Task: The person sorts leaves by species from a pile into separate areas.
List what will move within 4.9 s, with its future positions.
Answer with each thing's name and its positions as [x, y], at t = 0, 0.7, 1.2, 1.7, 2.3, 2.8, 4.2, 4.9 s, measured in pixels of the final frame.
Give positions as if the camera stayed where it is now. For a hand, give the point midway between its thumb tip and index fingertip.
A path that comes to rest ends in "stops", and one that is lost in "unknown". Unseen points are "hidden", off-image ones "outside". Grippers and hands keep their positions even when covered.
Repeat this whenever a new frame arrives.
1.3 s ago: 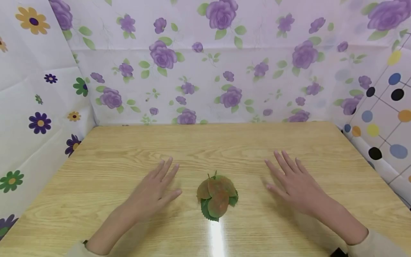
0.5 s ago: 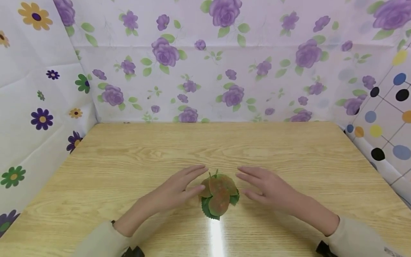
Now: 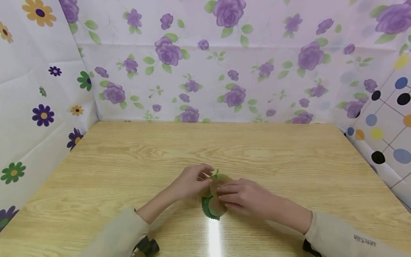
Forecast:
orange-brown leaf: [218, 188] [218, 188] [218, 187] [213, 180] [202, 168] [191, 154] [160, 140] [161, 140]
left hand: [211, 175] [211, 180] [211, 178] [206, 170] [195, 158] [188, 142] [157, 137] [158, 137]

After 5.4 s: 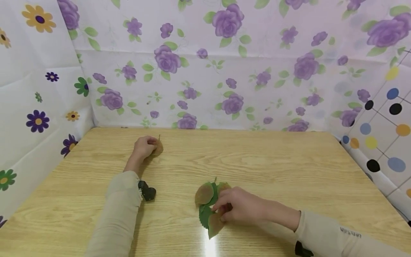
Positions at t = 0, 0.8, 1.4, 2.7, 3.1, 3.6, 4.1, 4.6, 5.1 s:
orange-brown leaf: [215, 223] [205, 160] [186, 131] [173, 146] stops
left hand: [155, 143] [155, 143] [156, 143] [155, 143] [156, 143] [156, 142] [156, 142] [152, 138] [146, 136]
right hand: [214, 214] [207, 158] [188, 132] [174, 147] [176, 146] [177, 147] [175, 127] [174, 126] [194, 159]

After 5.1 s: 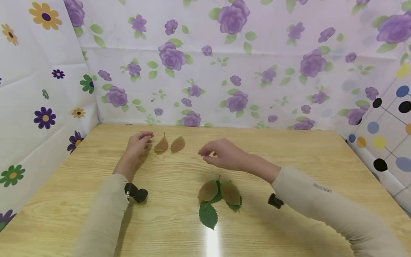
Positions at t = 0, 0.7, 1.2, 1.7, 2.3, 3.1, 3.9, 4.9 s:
orange-brown leaf: [208, 191] [208, 191] [208, 191] [209, 190] [209, 190] [208, 188] [200, 145] [197, 145]
left hand: [150, 134] [179, 145] [205, 177] [207, 185] [208, 185] [205, 181] [195, 140] [192, 140]
right hand: [199, 157] [224, 188] [226, 195] [226, 198] [227, 197] [227, 198] [227, 197] [225, 194]

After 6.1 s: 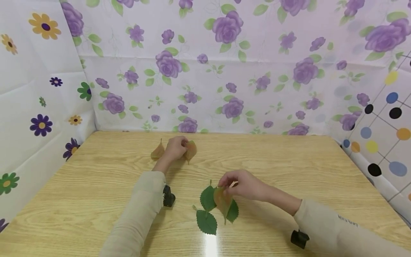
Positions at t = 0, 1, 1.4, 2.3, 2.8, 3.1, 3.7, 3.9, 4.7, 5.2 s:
orange-brown leaf: [223, 201] [209, 142] [205, 149] stops
left hand: [185, 145] [184, 146] [184, 146] [183, 146] [182, 145] [183, 141] [195, 149] [202, 166] [211, 198] [211, 202]
right hand: [219, 188] [209, 138] [205, 142] [203, 145] [203, 145] [203, 144] [207, 137] [207, 143] [219, 192] [225, 202]

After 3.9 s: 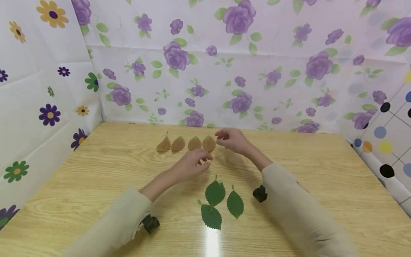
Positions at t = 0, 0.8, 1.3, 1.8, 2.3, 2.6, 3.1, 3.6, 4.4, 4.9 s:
green serrated leaf: [235, 204] [235, 204] [235, 205] [234, 203] [234, 202] [236, 201] [242, 181] [258, 147] [278, 147] [283, 148]
left hand: [208, 161] [217, 194] [216, 198] [215, 199] [216, 199] [215, 199] [215, 199] [216, 198] [217, 196] [218, 191]
right hand: [213, 138] [225, 188] [231, 199] [230, 199] [232, 198] [232, 198] [238, 177] [252, 141] [276, 142] [281, 144]

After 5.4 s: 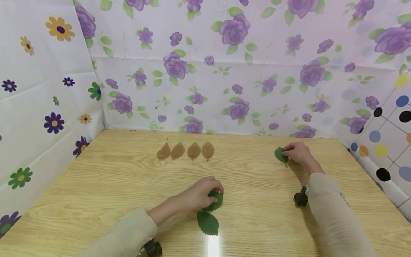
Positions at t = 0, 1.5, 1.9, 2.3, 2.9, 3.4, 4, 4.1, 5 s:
green serrated leaf: [215, 201] [245, 160] [256, 155] [259, 154] [264, 156] stops
left hand: [217, 196] [241, 151] [250, 150] [251, 150] [257, 151] [255, 141] [238, 148] [233, 156] [209, 192]
right hand: [279, 151] [278, 152] [277, 152] [277, 152] [277, 152] [277, 150] [277, 149] [278, 148] [228, 190]

